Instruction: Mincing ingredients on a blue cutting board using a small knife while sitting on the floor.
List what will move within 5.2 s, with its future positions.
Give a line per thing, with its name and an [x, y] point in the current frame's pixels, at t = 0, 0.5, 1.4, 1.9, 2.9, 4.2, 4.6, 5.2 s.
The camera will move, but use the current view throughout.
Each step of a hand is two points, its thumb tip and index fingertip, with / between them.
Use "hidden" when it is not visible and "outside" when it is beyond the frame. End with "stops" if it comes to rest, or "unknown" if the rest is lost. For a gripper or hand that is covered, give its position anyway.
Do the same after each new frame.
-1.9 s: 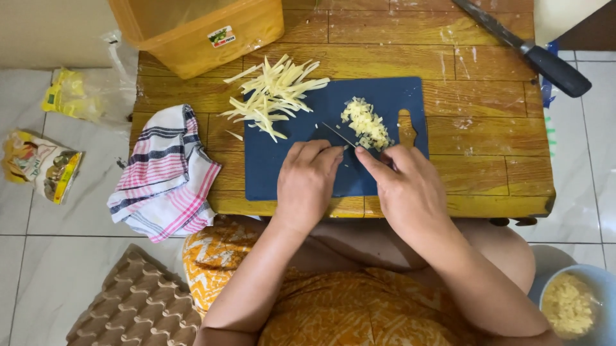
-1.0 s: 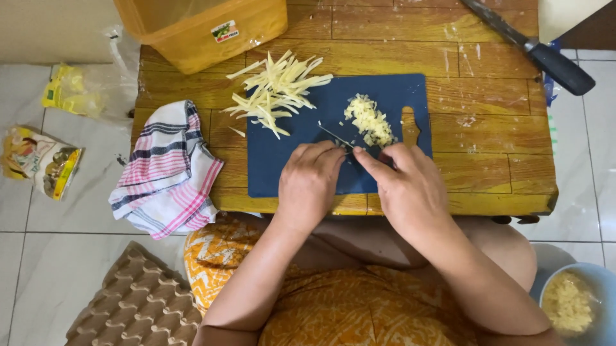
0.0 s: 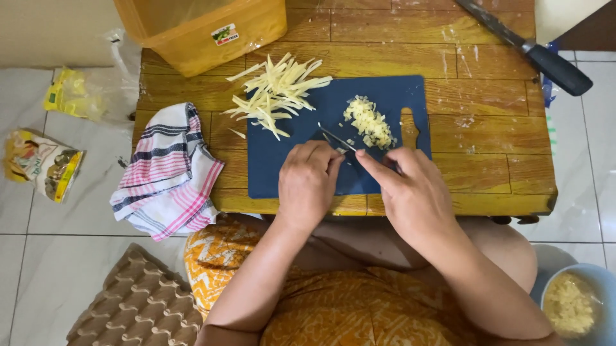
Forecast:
small knife with green and gray handle: [354, 150] [351, 152] [345, 157] [347, 160] [344, 152] [338, 153] [352, 150] [347, 142]
left hand: [339, 159]/[336, 157] [334, 158]/[336, 155] [336, 159]/[334, 158] [330, 163]/[331, 161] [329, 164]/[329, 164] [330, 160]/[331, 159] [327, 159]/[331, 156] [325, 155]/[326, 140]
right hand: [389, 179]/[358, 156] [386, 178]/[355, 156] [376, 178]/[347, 157] [381, 180]/[352, 161] [370, 167]/[347, 151] [366, 175]/[340, 155] [385, 174]/[354, 155] [373, 161]/[346, 145]

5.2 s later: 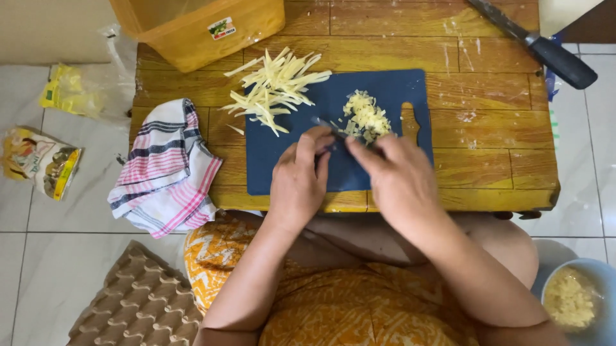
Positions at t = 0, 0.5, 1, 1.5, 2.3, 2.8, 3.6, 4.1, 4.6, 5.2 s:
small knife with green and gray handle: [347, 138] [359, 134] [354, 132] [439, 115] [442, 147] [475, 132] [429, 161] [427, 151] [463, 104] [455, 99]
small bunch of pale yellow strips: hidden hidden hidden hidden hidden hidden hidden hidden [254, 122] [235, 109]
left hand: [326, 151]/[326, 136] [295, 151]/[296, 127] [302, 147]/[301, 127] [312, 154]/[316, 129] [320, 157]/[326, 135] [321, 157]/[327, 136] [320, 159]/[327, 138] [317, 158]/[324, 137] [267, 131]/[274, 104] [229, 106]/[229, 90]
right hand: [374, 157]/[347, 141] [391, 154]/[361, 136] [387, 157]/[357, 137] [453, 134]/[442, 101] [449, 161]/[450, 129] [478, 147]/[483, 117] [435, 166]/[434, 143] [431, 156]/[431, 126] [460, 115]/[491, 76] [450, 110]/[472, 75]

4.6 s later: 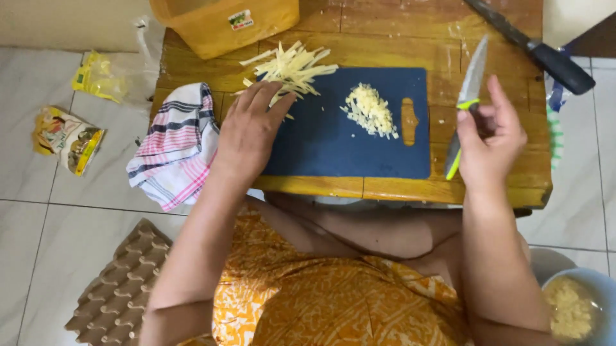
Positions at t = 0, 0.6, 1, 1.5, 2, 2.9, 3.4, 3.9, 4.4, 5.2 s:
small knife with green and gray handle: [467, 106] [459, 100] [457, 102] [456, 105] [456, 107] [401, 142] [355, 141] [345, 134] stops
small bunch of pale yellow strips: [272, 109] [255, 97] [316, 124] [309, 138] [308, 139] [314, 135] [327, 126] [329, 124] [329, 124] [306, 115]
left hand: [283, 118]/[291, 94] [250, 95]/[251, 80] [309, 125]/[314, 116] [290, 138]/[307, 119] [376, 156]/[391, 151] [316, 142]/[314, 131] [330, 132]/[331, 127] [329, 131]/[328, 127] [328, 130]/[328, 126] [294, 124]/[305, 113]
right hand: [464, 116]/[494, 80] [454, 110]/[476, 78] [454, 112]/[470, 81] [452, 116]/[468, 85] [453, 118]/[470, 86] [402, 151]/[398, 120] [370, 170]/[356, 142] [363, 162]/[346, 135] stops

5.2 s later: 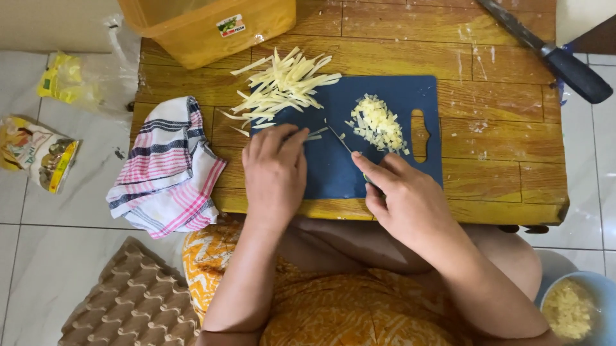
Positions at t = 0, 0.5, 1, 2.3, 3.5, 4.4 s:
small knife with green and gray handle: [355, 156] [362, 152] [365, 151] [356, 158] [364, 150] [347, 167]
small bunch of pale yellow strips: [310, 136] [304, 156] [307, 154] [304, 155] [311, 166] [299, 175]
left hand: [296, 146]/[309, 134] [333, 159]/[345, 156] [325, 155]/[331, 153] [334, 154]/[331, 151] [318, 147]/[319, 140] [296, 153]/[300, 137]
right hand: [374, 185]/[352, 155] [377, 182]/[361, 155] [378, 178]/[362, 150] [375, 183]/[354, 158] [380, 179]/[360, 153] [371, 188]/[348, 168]

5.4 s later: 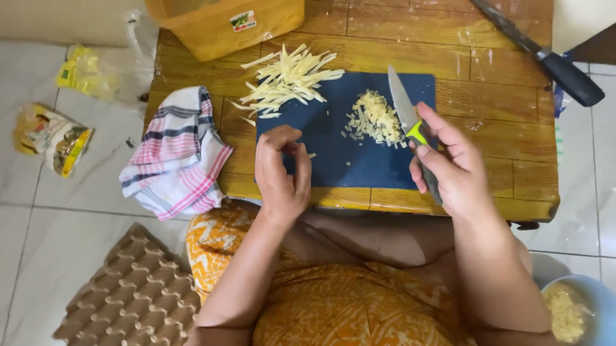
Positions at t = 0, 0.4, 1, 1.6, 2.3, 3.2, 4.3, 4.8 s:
small knife with green and gray handle: [415, 132] [386, 170] [390, 161] [371, 174] [354, 166] [349, 171] [346, 174] [376, 154]
small bunch of pale yellow strips: [300, 156] [300, 156] [288, 156] [288, 154] [286, 153] [287, 147] [277, 155] [287, 148]
left hand: [297, 144]/[302, 133] [302, 178]/[301, 165] [328, 182]/[317, 157] [327, 176]/[322, 143] [323, 168]/[324, 144] [317, 146]/[310, 135] [281, 155]/[290, 146] [285, 152]/[289, 145]
right hand: [422, 149]/[421, 106] [408, 178]/[380, 158] [403, 179]/[387, 147] [395, 212]/[375, 170] [381, 204]/[355, 165] [376, 208]/[350, 171] [373, 200]/[345, 160] [394, 182]/[371, 143]

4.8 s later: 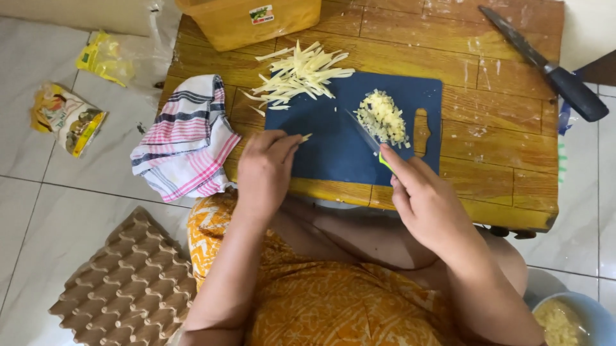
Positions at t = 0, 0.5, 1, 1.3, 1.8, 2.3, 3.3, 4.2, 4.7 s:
small knife with green and gray handle: [382, 154] [373, 153] [368, 154] [369, 158] [367, 160] [367, 157] [369, 163] [367, 164] [371, 168]
small bunch of pale yellow strips: [299, 139] [336, 128] [337, 129] [337, 131] [336, 132] [332, 133] [332, 134] [332, 135] [329, 139]
left hand: [296, 147]/[300, 140] [335, 135]/[337, 129] [335, 135]/[337, 129] [331, 138]/[333, 130] [333, 138]/[333, 132] [335, 142]/[329, 129] [329, 138]/[327, 134] [325, 145]/[329, 137] [326, 143]/[326, 139]
right hand: [397, 182]/[378, 143] [395, 187]/[371, 150] [390, 193]/[365, 151] [388, 198]/[374, 154] [386, 202]/[372, 158] [386, 197]/[371, 154] [390, 206]/[372, 161] [387, 203]/[370, 160] [392, 203]/[372, 160]

